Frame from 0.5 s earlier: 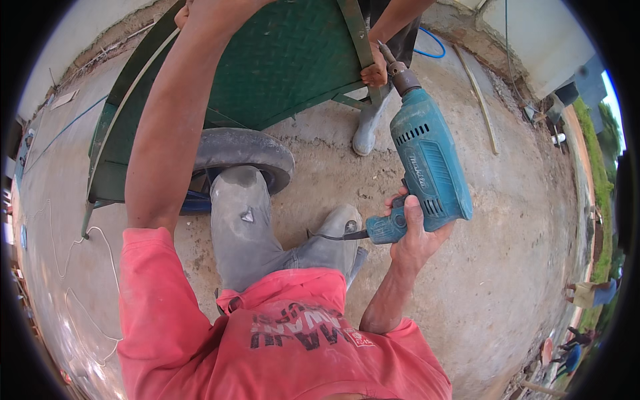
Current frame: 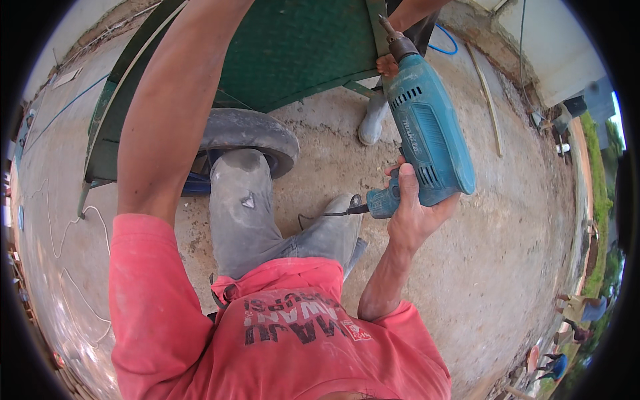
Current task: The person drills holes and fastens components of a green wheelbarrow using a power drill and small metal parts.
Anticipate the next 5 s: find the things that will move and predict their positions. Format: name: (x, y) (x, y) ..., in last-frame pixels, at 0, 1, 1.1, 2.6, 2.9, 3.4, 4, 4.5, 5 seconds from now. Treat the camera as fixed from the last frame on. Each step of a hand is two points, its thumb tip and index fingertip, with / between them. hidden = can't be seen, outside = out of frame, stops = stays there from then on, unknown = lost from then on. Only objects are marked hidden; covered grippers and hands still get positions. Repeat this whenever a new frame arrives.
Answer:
teal power drill: (428, 132) (419, 126) stops
right hand: (407, 163)/(441, 153) (393, 160)/(433, 153) stops

